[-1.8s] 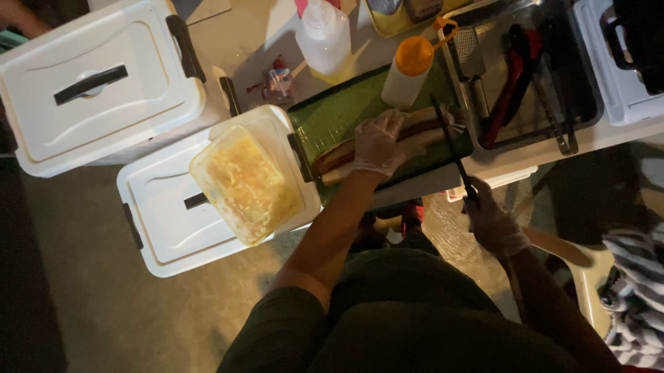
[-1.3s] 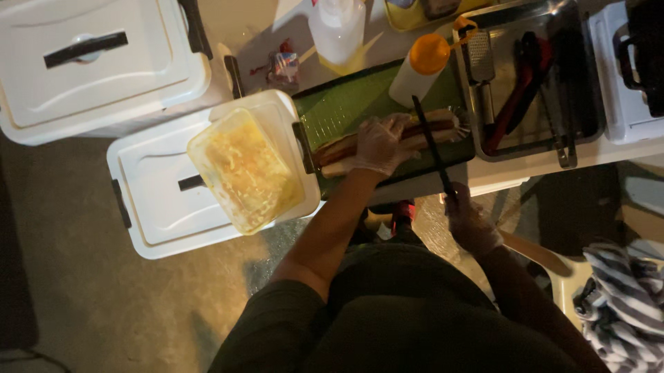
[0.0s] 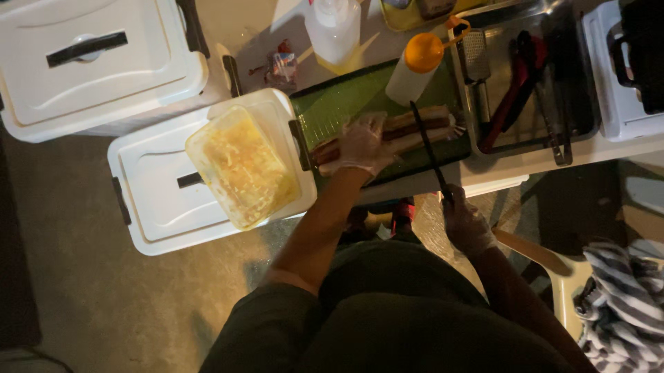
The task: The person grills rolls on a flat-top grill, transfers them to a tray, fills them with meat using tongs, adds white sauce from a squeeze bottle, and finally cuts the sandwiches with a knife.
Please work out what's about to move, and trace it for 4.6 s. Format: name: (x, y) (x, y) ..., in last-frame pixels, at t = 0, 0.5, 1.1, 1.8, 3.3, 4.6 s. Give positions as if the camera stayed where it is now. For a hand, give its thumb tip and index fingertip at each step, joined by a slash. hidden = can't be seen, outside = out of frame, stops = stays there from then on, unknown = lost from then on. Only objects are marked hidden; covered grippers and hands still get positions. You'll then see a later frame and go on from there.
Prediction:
black knife: (433, 155) (433, 153) (432, 155) (431, 157) (426, 144) (430, 172)
left hand: (402, 159)/(382, 112) (412, 164)/(405, 119) (420, 144)/(400, 112) (405, 152)/(389, 109) (412, 138)/(401, 114) (401, 138)/(404, 119)
right hand: (442, 204)/(446, 190) (448, 206)/(452, 194) (445, 203)/(452, 191) (451, 209)/(455, 196) (448, 198)/(447, 183) (436, 202)/(446, 207)

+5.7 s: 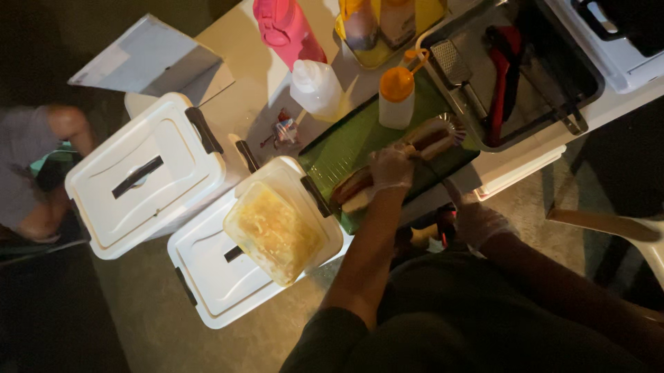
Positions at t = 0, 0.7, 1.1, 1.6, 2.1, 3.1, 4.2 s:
black knife: (441, 182) (442, 170) (488, 172) (525, 165) (530, 190) (429, 180) (423, 185)
long sausage sandwich roll: (396, 162) (389, 156) (404, 157) (425, 153) (425, 153) (429, 149) (433, 145)
left hand: (408, 156)/(407, 151) (412, 157)/(401, 152) (431, 165)/(391, 127) (420, 182)/(377, 151) (388, 182)/(382, 168) (409, 188)/(376, 171) (418, 195)/(382, 175)
right hand: (456, 217)/(456, 178) (469, 192)/(451, 170) (535, 202)/(502, 169) (575, 199)/(546, 160) (592, 227)/(543, 190) (466, 207)/(450, 182) (457, 218)/(443, 191)

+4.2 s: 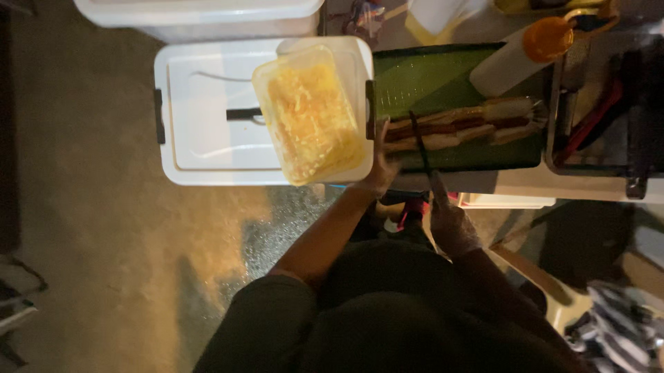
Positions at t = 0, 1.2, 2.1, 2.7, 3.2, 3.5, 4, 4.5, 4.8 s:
black knife: (424, 157) (427, 157) (423, 164) (414, 159) (413, 157) (413, 161) (416, 164) (473, 179) (512, 168)
long sausage sandwich roll: (460, 126) (463, 124) (461, 126) (449, 122) (455, 121) (457, 125) (455, 121) (440, 126) (453, 123)
left hand: (414, 163)/(396, 123) (410, 146)/(399, 124) (407, 145)/(395, 123) (397, 146)/(393, 123) (397, 146)/(403, 128) (403, 149)/(393, 115) (393, 138)/(400, 120) (407, 137)/(396, 120) (415, 136)/(406, 122)
right hand: (433, 206)/(439, 174) (435, 199)/(439, 189) (430, 209)/(437, 200) (427, 206)/(431, 173) (417, 213)/(426, 167) (417, 211)/(429, 165) (425, 226)/(439, 179) (491, 231)/(483, 190) (535, 216)/(535, 174)

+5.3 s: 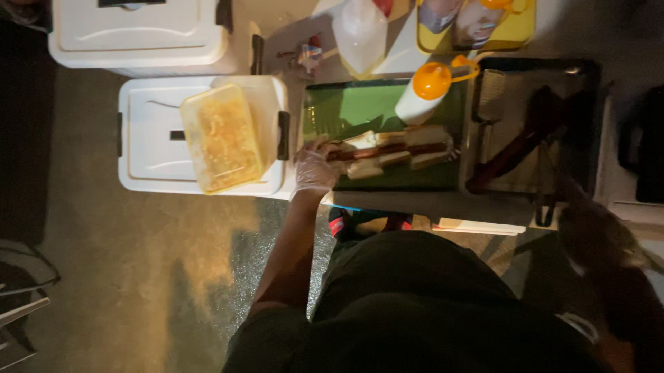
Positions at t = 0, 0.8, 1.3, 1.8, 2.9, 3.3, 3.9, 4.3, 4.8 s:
left hand: (345, 170)/(337, 149) (381, 189)/(370, 169) (366, 179)/(369, 166) (365, 174)/(364, 166) (376, 178)/(368, 160) (395, 181)/(383, 155) (387, 175)/(395, 166) (386, 169)/(397, 161) (399, 178)/(393, 154)
right hand: (519, 227)/(526, 198) (406, 156)/(397, 147) (372, 145)/(360, 130) (388, 149)/(386, 141) (403, 154)/(399, 151) (431, 143)/(430, 141) (444, 148)/(446, 141) (438, 144)/(441, 135) (440, 162)/(438, 142)

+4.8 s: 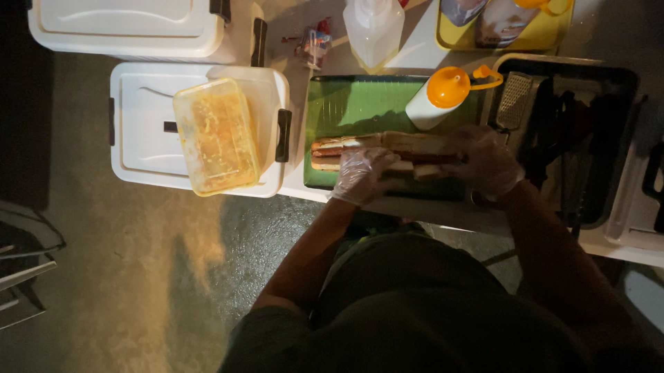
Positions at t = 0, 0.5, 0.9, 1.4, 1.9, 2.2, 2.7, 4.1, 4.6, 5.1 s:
left hand: (401, 184)/(396, 156) (423, 186)/(418, 175) (425, 189)/(423, 172) (421, 186)/(421, 173) (420, 186)/(417, 172) (413, 180)/(413, 169) (419, 184)/(421, 169) (392, 205)/(399, 196) (335, 199)/(338, 185) (369, 206)/(372, 190)
right hand: (446, 170)/(445, 147) (442, 148)/(446, 135) (439, 150)/(445, 138) (424, 172)/(422, 137) (432, 172)/(420, 151) (421, 172)/(398, 145) (438, 152)/(437, 140) (433, 159)/(429, 151) (377, 173)/(374, 164) (460, 204)/(464, 187)

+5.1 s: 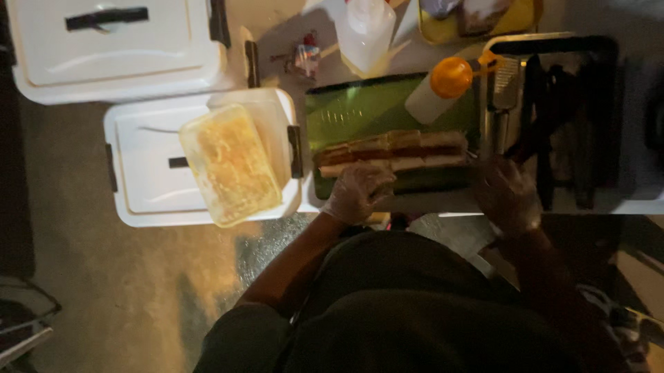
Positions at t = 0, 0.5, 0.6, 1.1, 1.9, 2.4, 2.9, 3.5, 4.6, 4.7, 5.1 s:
black knife: (539, 135) (539, 135) (539, 135) (539, 135) (539, 135) (539, 135) (539, 135) (563, 133) (393, 164) (388, 164) (380, 164)
long sausage sandwich roll: (392, 153) (396, 148) (396, 146) (398, 134) (394, 144) (391, 145) (388, 146) (396, 146) stops
left hand: (389, 197)/(390, 180) (370, 213)/(369, 206) (367, 211)/(345, 193) (368, 180)/(333, 133) (352, 150)/(360, 128) (355, 150)/(355, 132) (367, 163)/(356, 137) (376, 174)/(359, 132) (368, 173)/(360, 141) stops
right hand: (476, 183)/(478, 166) (440, 162)/(439, 135) (433, 161)/(430, 129) (387, 158)/(373, 115) (372, 158)/(365, 134) (376, 151)/(372, 136) (438, 161)/(444, 136) (545, 147)/(565, 133) (407, 221)/(414, 195) (403, 225)/(408, 196) (393, 227)/(397, 196)

